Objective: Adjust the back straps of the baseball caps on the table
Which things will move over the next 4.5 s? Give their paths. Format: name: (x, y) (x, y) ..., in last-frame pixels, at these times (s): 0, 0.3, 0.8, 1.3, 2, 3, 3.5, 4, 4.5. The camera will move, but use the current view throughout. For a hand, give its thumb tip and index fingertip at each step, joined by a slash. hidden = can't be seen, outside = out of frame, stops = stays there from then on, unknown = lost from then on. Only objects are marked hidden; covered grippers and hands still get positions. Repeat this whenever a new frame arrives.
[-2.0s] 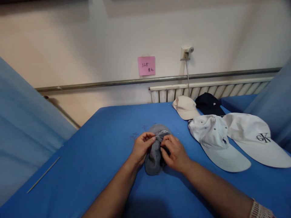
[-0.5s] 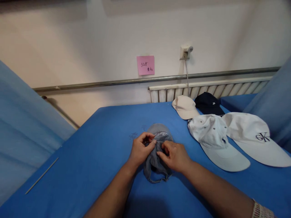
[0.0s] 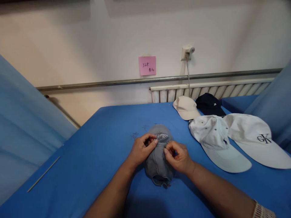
gray baseball cap with Always logo: (159, 154) (158, 155) (157, 155) (158, 154) (156, 155) (161, 159) (164, 170) (164, 170) (168, 167)
left hand: (158, 141)/(158, 140) (157, 143)/(156, 143) (158, 148)/(155, 151) (158, 152)/(158, 149) (150, 146)/(153, 143) (144, 142)/(149, 140) (149, 147)/(151, 145) (149, 149)/(150, 148) (148, 145)/(148, 143)
right hand: (166, 151)/(169, 155) (165, 153)/(167, 157) (163, 155)/(163, 157) (164, 153)/(164, 155) (166, 140)/(163, 138) (164, 144)/(164, 135) (164, 147)/(163, 141) (162, 151)/(160, 141) (172, 139)/(171, 138)

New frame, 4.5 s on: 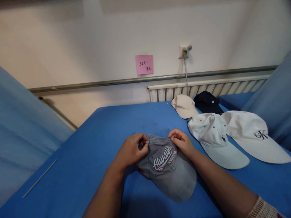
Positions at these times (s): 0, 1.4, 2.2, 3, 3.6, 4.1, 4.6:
gray baseball cap with Always logo: (167, 167) (165, 174) (163, 161) (165, 166) (165, 169) (166, 164) (165, 163)
left hand: (146, 145)/(147, 144) (152, 143)/(152, 142) (143, 141)/(145, 142) (148, 144)/(149, 145) (157, 145)/(157, 147) (150, 140)/(151, 141) (148, 139)/(149, 140)
right hand: (171, 139)/(170, 137) (163, 148)/(162, 150) (168, 139)/(167, 138) (163, 145)/(165, 144) (163, 146)/(162, 143) (170, 137)/(170, 137) (170, 138)/(172, 141)

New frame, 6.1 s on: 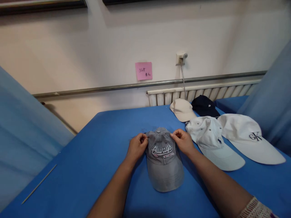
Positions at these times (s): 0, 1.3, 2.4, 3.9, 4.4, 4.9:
gray baseball cap with Always logo: (164, 159) (173, 129) stops
left hand: (147, 139)/(148, 141) (159, 128)/(159, 128) (162, 152)/(162, 155) (149, 122)/(133, 109) (149, 122)/(135, 109) (151, 124)/(140, 110)
right hand: (171, 135)/(173, 138) (179, 120)/(179, 122) (159, 149)/(163, 154) unknown

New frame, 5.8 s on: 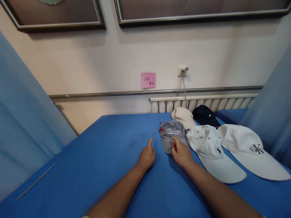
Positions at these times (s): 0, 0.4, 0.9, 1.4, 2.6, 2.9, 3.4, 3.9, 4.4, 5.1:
gray baseball cap with Always logo: (173, 136) (173, 136) (172, 136) (168, 135) (170, 151) stops
left hand: (154, 150)/(153, 138) (155, 147)/(150, 132) (153, 145)/(149, 133) (150, 142)/(146, 133) (164, 152)/(167, 149) (164, 153)/(164, 143) (165, 153)/(167, 150) (164, 154)/(167, 147) (161, 148)/(161, 144) (163, 152)/(164, 147)
right hand: (174, 146)/(171, 138) (175, 141)/(178, 130) (177, 154)/(170, 137) (182, 138)/(180, 132) (167, 151)/(165, 146) (169, 153)/(166, 139) (167, 155)/(164, 140) (166, 156)/(164, 142) (163, 154)/(161, 149) (164, 154)/(162, 147)

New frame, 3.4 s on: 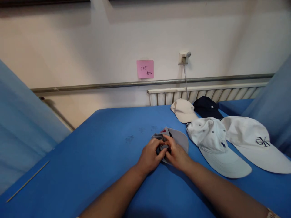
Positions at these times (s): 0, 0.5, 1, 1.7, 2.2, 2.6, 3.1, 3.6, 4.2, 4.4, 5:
left hand: (165, 149)/(166, 146) (164, 150)/(167, 143) (161, 144)/(160, 140) (162, 149)/(164, 143) (163, 149)/(164, 143) (164, 150)/(165, 143) (164, 150)/(165, 142) (163, 149)/(164, 142) (163, 149)/(164, 142) (159, 144)/(159, 139) (159, 148)/(161, 142)
right hand: (166, 151)/(163, 135) (166, 152)/(163, 137) (162, 151)/(160, 145) (163, 150)/(162, 142) (165, 144)/(165, 144) (164, 145)/(165, 146) (165, 144)/(166, 146) (166, 142)/(167, 146) (165, 147)/(165, 143) (164, 151)/(163, 143) (163, 150)/(164, 147)

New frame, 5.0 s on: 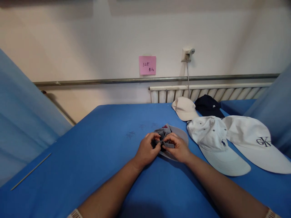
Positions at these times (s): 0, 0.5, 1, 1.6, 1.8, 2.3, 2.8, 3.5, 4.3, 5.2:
gray baseball cap with Always logo: (169, 142) (169, 142) (168, 142) (167, 142) (168, 143) (163, 141) (166, 128) (149, 140) (161, 122) (120, 126)
left hand: (159, 144)/(161, 139) (160, 143)/(161, 139) (150, 137)/(151, 137) (155, 141)/(155, 128) (155, 144)/(159, 136) (140, 128)/(142, 132) (137, 126)/(139, 127) (130, 127)/(130, 124) (159, 137)/(156, 129) (108, 130)/(107, 126)
right hand: (163, 146)/(163, 144) (164, 147)/(162, 143) (168, 141)/(169, 137) (165, 145)/(165, 141) (168, 140)/(168, 136) (178, 137)/(182, 132) (184, 135)/(180, 128) (168, 154)/(155, 141) (169, 138)/(165, 130) (160, 157)/(154, 153)

